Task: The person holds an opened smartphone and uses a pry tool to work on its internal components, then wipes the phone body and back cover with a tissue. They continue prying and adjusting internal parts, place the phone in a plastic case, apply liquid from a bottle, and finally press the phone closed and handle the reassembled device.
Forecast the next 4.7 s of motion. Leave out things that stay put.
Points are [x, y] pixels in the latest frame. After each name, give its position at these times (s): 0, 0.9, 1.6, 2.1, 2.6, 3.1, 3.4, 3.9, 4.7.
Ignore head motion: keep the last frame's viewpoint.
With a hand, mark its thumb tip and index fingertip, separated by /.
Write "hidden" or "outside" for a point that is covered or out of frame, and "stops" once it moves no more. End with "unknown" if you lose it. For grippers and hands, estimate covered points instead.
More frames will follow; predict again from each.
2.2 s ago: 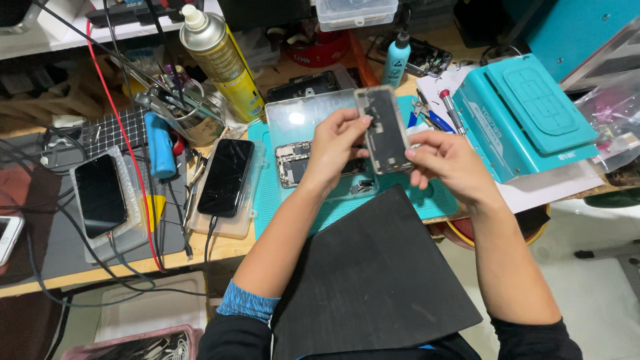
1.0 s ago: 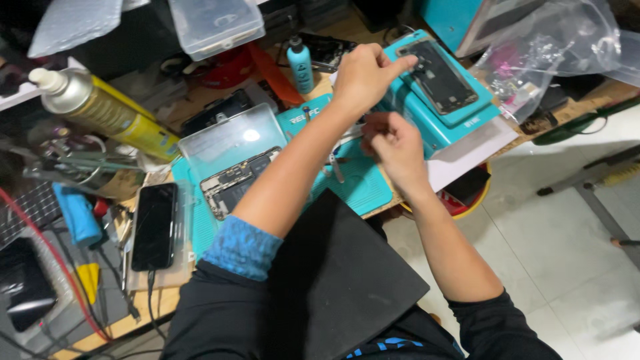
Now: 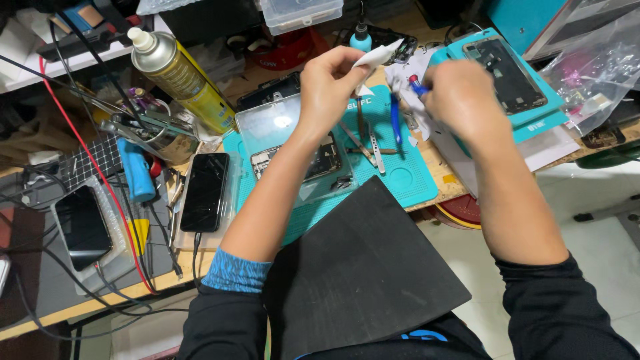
white tissue: [376, 58] [381, 87] [395, 77] [404, 88] stops
blue-handled cutters: [420, 90] hidden hidden [413, 114] stops
clear plastic case with gold phone: [302, 8] [302, 8] [302, 8] [302, 8] outside [344, 5] [361, 49] [339, 103] [314, 133]
gold phone back cover with black inside: hidden hidden hidden hidden outside [345, 5] [363, 50] [343, 103] [318, 133]
left hand: [364, 69]/[366, 63] [369, 86]/[365, 83] [336, 108]/[330, 89] [277, 74]/[269, 62] [280, 20]/[287, 21] [313, 58]/[323, 55] [331, 63]/[336, 64] [321, 130]/[319, 115] [283, 172]/[292, 152]
right hand: [430, 99]/[429, 89] [381, 101]/[377, 77] [383, 90]/[387, 74] [319, 68]/[315, 63] outside/[322, 8] [401, 26]/[380, 30] [428, 58]/[405, 58] [387, 110]/[369, 108] [365, 120]/[344, 121]

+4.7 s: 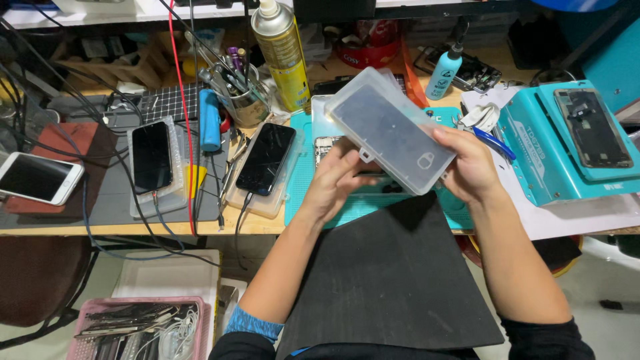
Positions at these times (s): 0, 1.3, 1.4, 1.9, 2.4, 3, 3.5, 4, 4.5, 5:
clear plastic case with gold phone: [393, 130] [357, 142] [354, 141] [353, 140] [353, 141] [354, 140] [348, 138] [348, 140] [355, 137] [356, 130]
gold phone back cover with black inside: [392, 133] [358, 146] [353, 144] [353, 143] [378, 95] [362, 101] [343, 135] [347, 142] [354, 144] [355, 133]
left hand: [351, 158]/[362, 143] [346, 151]/[338, 114] [346, 148]/[335, 110] [350, 154]/[347, 126] [346, 156]/[344, 134] [342, 158]/[343, 129] [342, 157]/[343, 129] [341, 159]/[329, 113] [287, 145]/[333, 114] [348, 152]/[352, 121]
right hand: [440, 133]/[417, 129] [400, 105]/[401, 87] [378, 156]/[385, 118] [374, 163]/[392, 126] [406, 95]/[407, 103] [393, 134]/[402, 114] [359, 171]/[374, 143] [392, 133]/[397, 122] [484, 64]/[444, 51] [376, 166]/[375, 125]

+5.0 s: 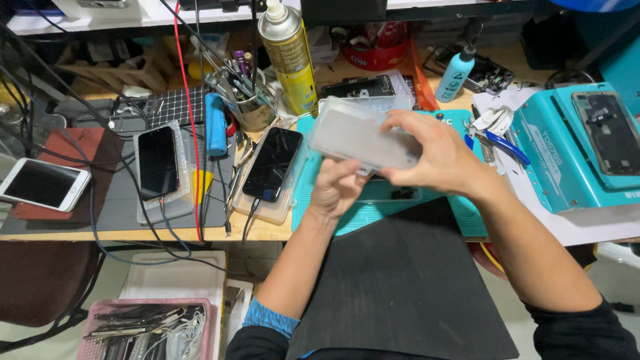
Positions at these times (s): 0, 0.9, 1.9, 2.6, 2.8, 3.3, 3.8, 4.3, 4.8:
clear plastic case with gold phone: [366, 137] [421, 73] [430, 2] stops
gold phone back cover with black inside: [365, 140] [421, 75] outside stops
left hand: [358, 159]/[361, 126] [373, 76]/[395, 66] [400, 29]/[387, 17] [398, 30]/[383, 21] [393, 46]/[379, 33] [301, 129]/[295, 120] [212, 152]/[209, 148] [242, 148]/[237, 142] [330, 127]/[321, 115]
right hand: [386, 173]/[386, 131] [479, 95]/[451, 107] [453, 19]/[437, 21] [447, 20]/[415, 35] [438, 32]/[409, 45] [330, 141]/[325, 134] [279, 160]/[279, 153] [294, 130]/[297, 131] [348, 122]/[346, 117]

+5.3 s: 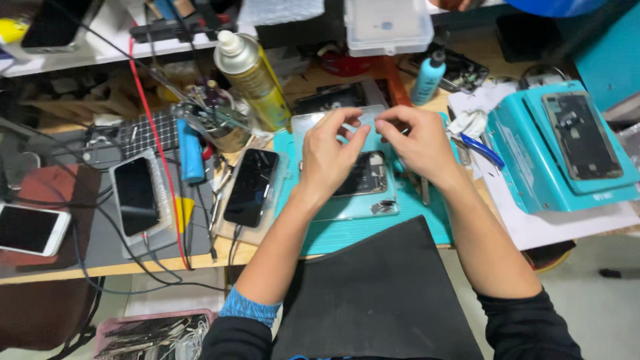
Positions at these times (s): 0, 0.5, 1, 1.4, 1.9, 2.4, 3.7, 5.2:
opened smartphone body: [355, 175] [355, 175] [355, 175] [355, 175] [355, 175] [355, 175] [352, 186] [319, 158]
clear plastic case for bubble-wrapped part: hidden hidden hidden hidden [368, 105] [377, 131] [420, 123] [415, 148]
bubble wrap sleeve: hidden hidden hidden hidden [369, 100] [380, 122] [423, 114] [425, 138]
left hand: [367, 128]/[360, 113] [415, 55]/[409, 29] [429, 2]/outside [401, 31]/[406, 10] [346, 135]/[351, 120] [311, 173]/[298, 133] [343, 215]/[346, 173] [320, 186]/[314, 127]
right hand: [380, 124]/[379, 120] [438, 100]/[442, 93] [427, 95]/[451, 82] [422, 73]/[442, 61] [406, 96]/[392, 113] [415, 118]/[403, 120] [460, 113]/[444, 113] [392, 202]/[382, 185]

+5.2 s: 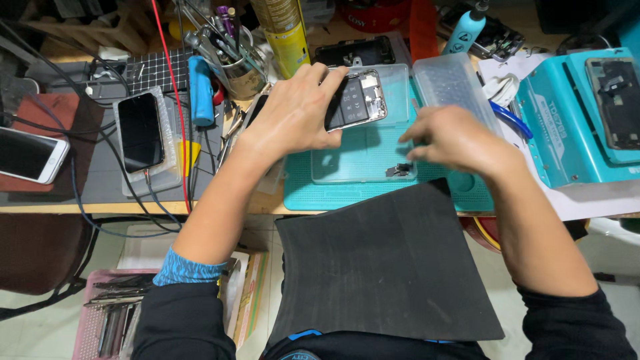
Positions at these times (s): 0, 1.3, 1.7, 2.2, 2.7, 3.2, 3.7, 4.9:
opened smartphone body: [342, 102] [367, 151] [369, 155] stops
small black phone component: [399, 170] [420, 124] [396, 143] [390, 152] [389, 149] hidden hidden hidden
clear hinged plastic case: [363, 140] [363, 140] [363, 140] [365, 136] [362, 135] [369, 157] [367, 153] [366, 163]
clear plastic case for bubble-wrapped part: [453, 92] [453, 92] [453, 92] [453, 92] [453, 92] [453, 92] [452, 109] [364, 109]
bubble wrap sleeve: [453, 92] [453, 92] [453, 92] [453, 92] [453, 92] [453, 92] hidden [368, 106]
left hand: [338, 135]/[340, 67] [360, 177]/[376, 128] [360, 184]/[376, 134] [340, 99]/[339, 84] [349, 63]/[337, 63] [363, 193]/[349, 168] [364, 187]/[357, 150] [358, 69]/[365, 87]
right hand: [411, 161]/[402, 143] [428, 136]/[441, 120] [406, 152]/[415, 141] [393, 148]/[393, 137] [401, 49]/[399, 44] [385, 175]/[383, 157] [420, 100]/[442, 79] [401, 124]/[396, 103]

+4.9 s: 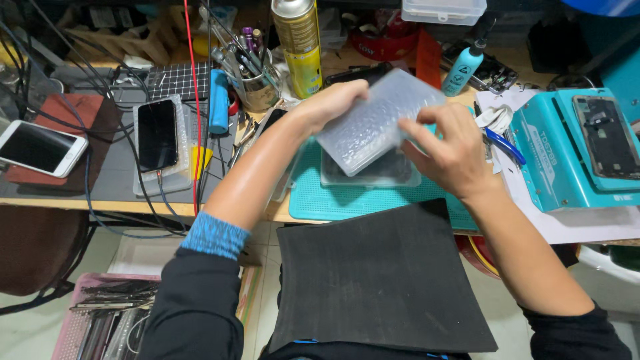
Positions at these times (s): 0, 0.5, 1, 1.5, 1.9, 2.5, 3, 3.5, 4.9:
clear plastic case for bubble-wrapped part: [378, 122] [372, 151] [380, 145] [380, 136] [386, 145] stops
bubble wrap sleeve: [376, 124] [366, 154] [375, 151] [384, 148] [392, 137] [387, 113] [379, 122] [353, 121] [483, 91]
pink phone back cover: hidden hidden [375, 151] [384, 148] [394, 137] [389, 112] [383, 120] [433, 91] [419, 99]
left hand: [367, 91]/[372, 108] [401, 137]/[381, 129] [351, 61]/[347, 50] [376, 171]/[381, 134] [382, 141]/[374, 136] [376, 100]/[376, 98] [380, 130]/[379, 115] [340, 131]/[348, 111] [431, 92]/[415, 90]
right hand: [406, 142]/[403, 122] [375, 178]/[374, 158] [386, 103]/[394, 91] [403, 100]/[398, 86] [430, 106]/[422, 105] [437, 112]/[439, 103] [421, 114]/[417, 111] [478, 82]/[472, 81] [502, 102]/[515, 88]

